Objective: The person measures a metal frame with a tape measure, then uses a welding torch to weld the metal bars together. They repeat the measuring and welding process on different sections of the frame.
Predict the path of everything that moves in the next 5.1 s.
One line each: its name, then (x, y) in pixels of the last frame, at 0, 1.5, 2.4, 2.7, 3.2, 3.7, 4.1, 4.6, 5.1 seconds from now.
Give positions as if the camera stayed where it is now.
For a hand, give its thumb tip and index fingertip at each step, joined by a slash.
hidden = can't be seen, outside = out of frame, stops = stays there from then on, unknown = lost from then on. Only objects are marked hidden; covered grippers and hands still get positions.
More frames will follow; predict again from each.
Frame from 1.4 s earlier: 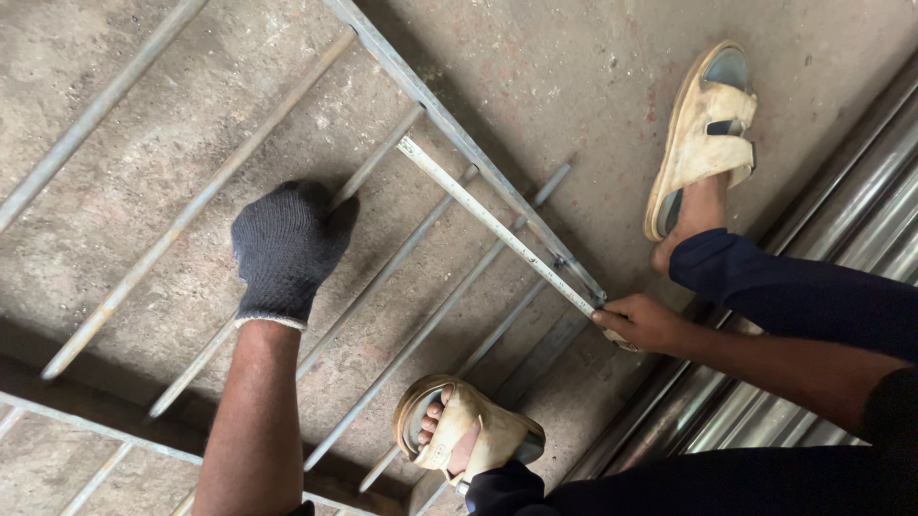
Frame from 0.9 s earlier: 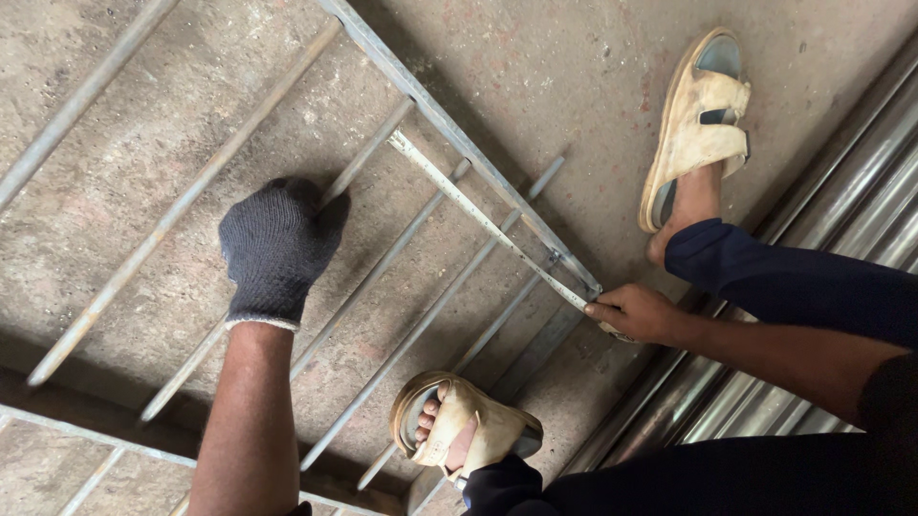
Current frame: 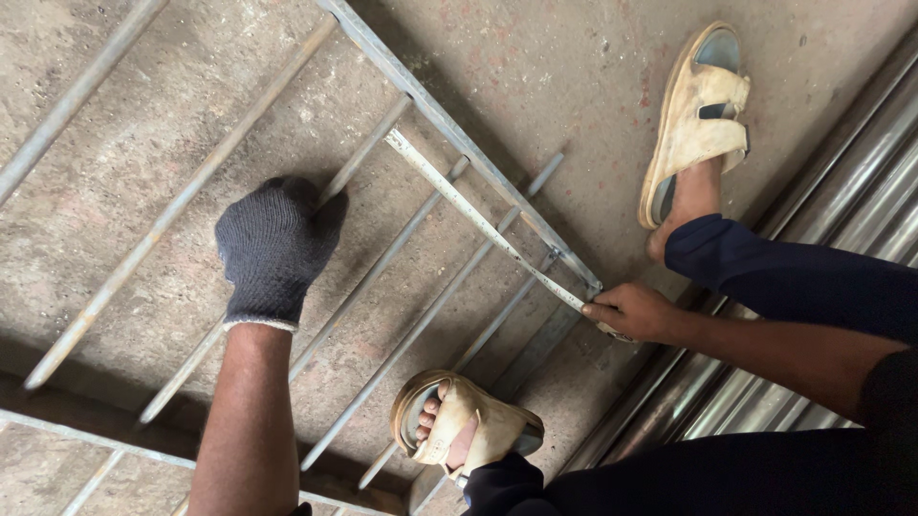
tape measure: (607, 324) (606, 325) (605, 324) (605, 325) (572, 284) (541, 265) (543, 270) (541, 273) (535, 277)
right hand: (587, 312)/(601, 328) (586, 312)/(602, 325) (587, 311)/(603, 325) (587, 312)/(604, 326) (550, 267)/(563, 276) (510, 236)/(530, 248) (511, 242)/(536, 256) (511, 248)/(533, 256) (505, 250)/(529, 261)

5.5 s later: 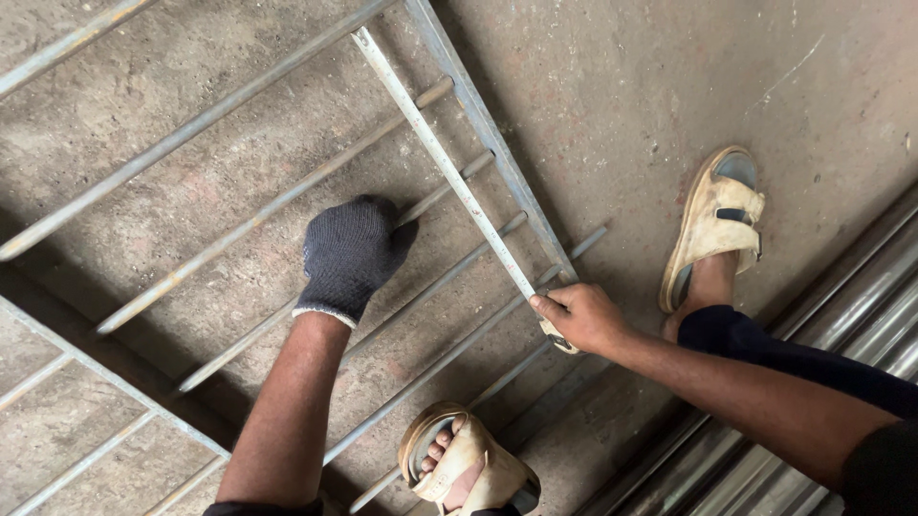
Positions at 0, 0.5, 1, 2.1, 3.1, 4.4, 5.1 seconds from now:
tape measure: (556, 331) (556, 329) (557, 322) (616, 170) (616, 170) (658, 121) (742, 205)
left hand: (415, 223)/(390, 232) (414, 223)/(390, 234) (414, 223)/(391, 229) (410, 223)/(399, 225) (411, 226)/(402, 228) (415, 227)/(387, 226) (497, 280)/(449, 246)
right hand: (534, 300)/(550, 315) (533, 299)/(546, 316) (545, 300)/(549, 308) (623, 141)/(642, 133) outside (644, 150)/(647, 80) (734, 189)/(695, 168)

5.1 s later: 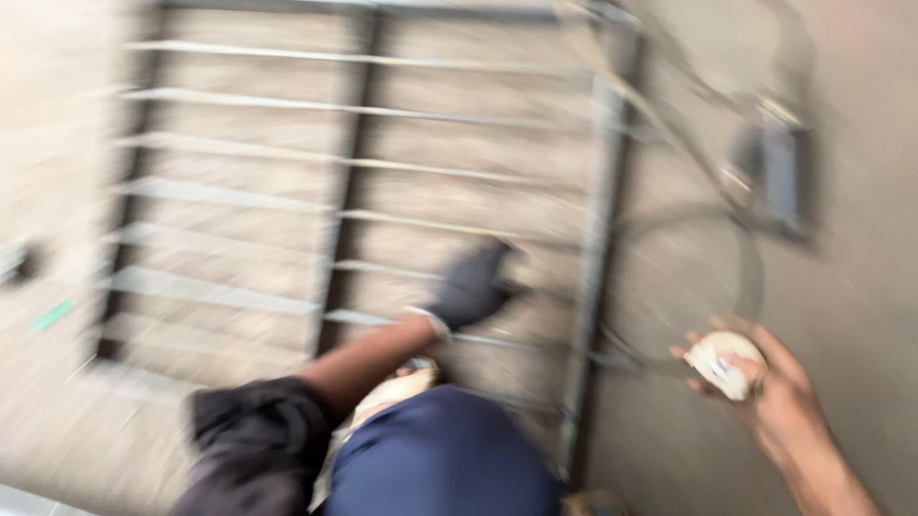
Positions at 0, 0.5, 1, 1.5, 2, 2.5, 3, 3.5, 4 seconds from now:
tape measure: (724, 364) outside (590, 385) (537, 488) (535, 473) (557, 439) (553, 465) (548, 478) (545, 470)
left hand: (521, 289)/(511, 253) outside (552, 265)/(553, 282) (508, 236)/(499, 218) (498, 232)/(496, 226) (505, 233)/(500, 230) (524, 241)/(500, 240) (522, 240)/(503, 235) (529, 238)/(509, 234)
right hand: (730, 356)/(715, 330) (560, 499)/(597, 451) (577, 396)/(605, 347) (525, 486)/(538, 469) (520, 473)/(538, 453) (542, 435)/(558, 424) (536, 465)/(549, 458) (534, 483)/(547, 467) (534, 477)/(546, 463)

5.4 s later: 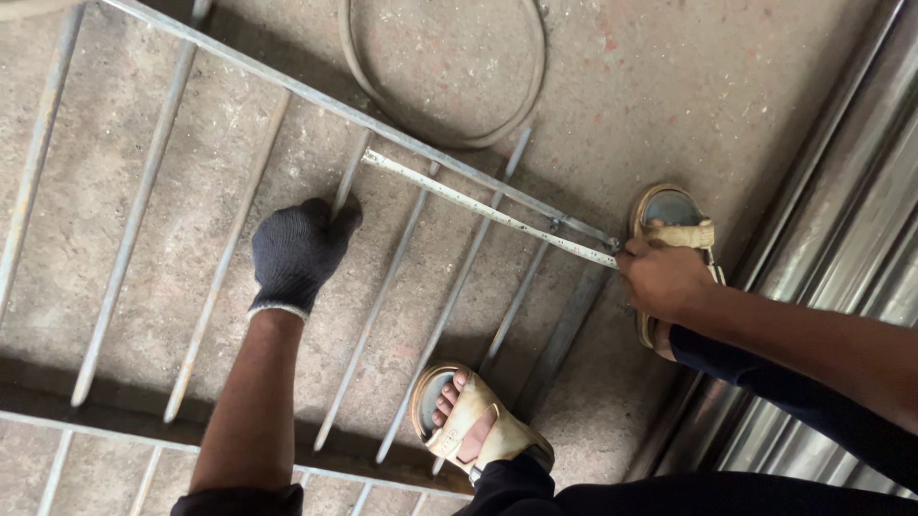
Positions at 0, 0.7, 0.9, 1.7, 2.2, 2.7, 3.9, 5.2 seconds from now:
tape measure: (625, 265) (622, 264) (620, 265) (621, 263) (568, 220) (534, 213) (531, 221) (583, 135)
right hand: (635, 291)/(627, 266) (629, 278)/(623, 262) (628, 278)/(624, 263) (629, 280)/(626, 264) (556, 240)/(552, 221) (517, 232)/(514, 216) (513, 233)/(510, 219) (551, 147)/(549, 120)

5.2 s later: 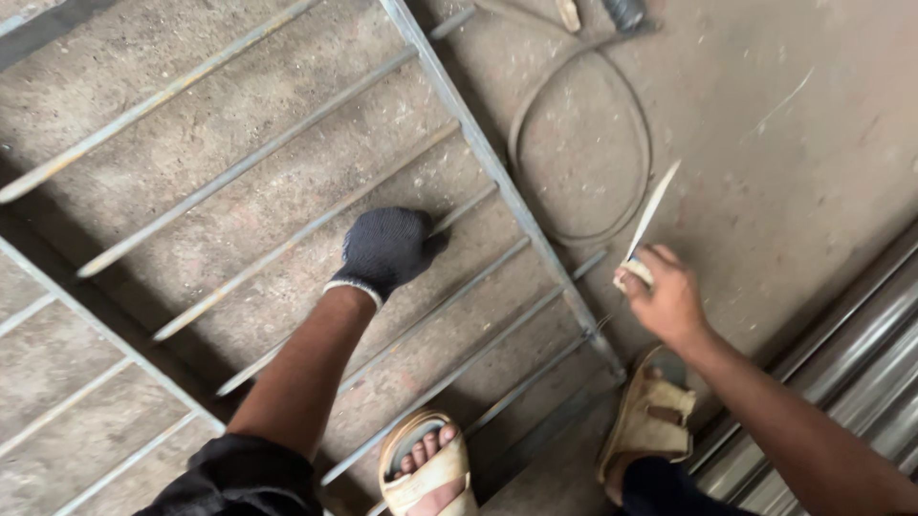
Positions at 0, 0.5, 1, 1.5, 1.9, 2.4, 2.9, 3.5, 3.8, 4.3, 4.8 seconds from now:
tape measure: (634, 275) (664, 232) (691, 193) (715, 158) stops
welding torch with cable: (622, 11) (622, 11) outside (603, 240) (716, 316) (821, 266) (568, 292) (540, 265) (539, 256) stops
right hand: (623, 273)/(628, 252) (595, 28)/outside (555, 38)/outside (612, 265)/(653, 209) (714, 340)/(751, 293) (802, 274)/(840, 231) (568, 305)/(591, 256) (545, 282)/(578, 238) (542, 272)/(575, 234) (542, 272)/(573, 242) (541, 270)/(573, 241)

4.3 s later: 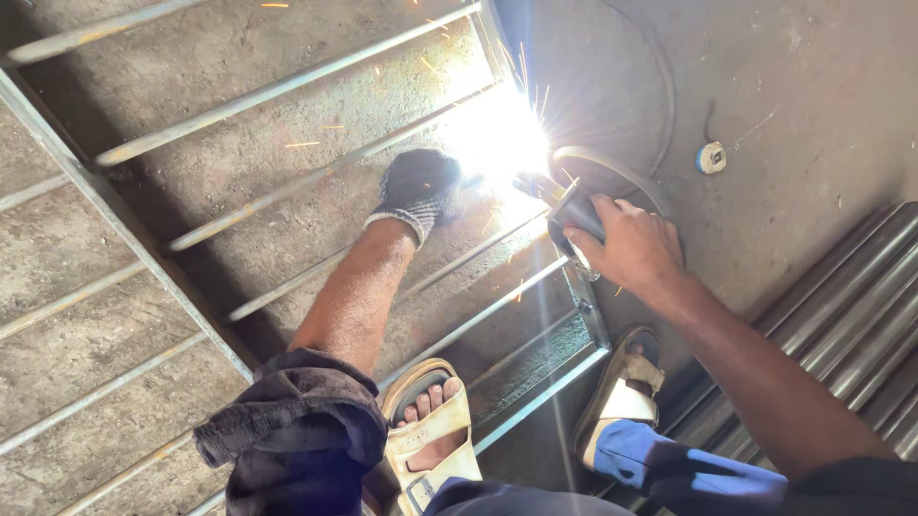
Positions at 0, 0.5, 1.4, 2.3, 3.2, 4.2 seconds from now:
welding torch with cable: (577, 214) (572, 210) (646, 207) (642, 217) (599, 224) (585, 206)
left hand: (455, 194)/(447, 182) (465, 193)/(446, 180) stops
right hand: (568, 232)/(595, 210) (564, 232)/(594, 211) (636, 228)/(666, 198) (633, 238)/(664, 205) (594, 247)/(616, 209) (581, 232)/(604, 195)

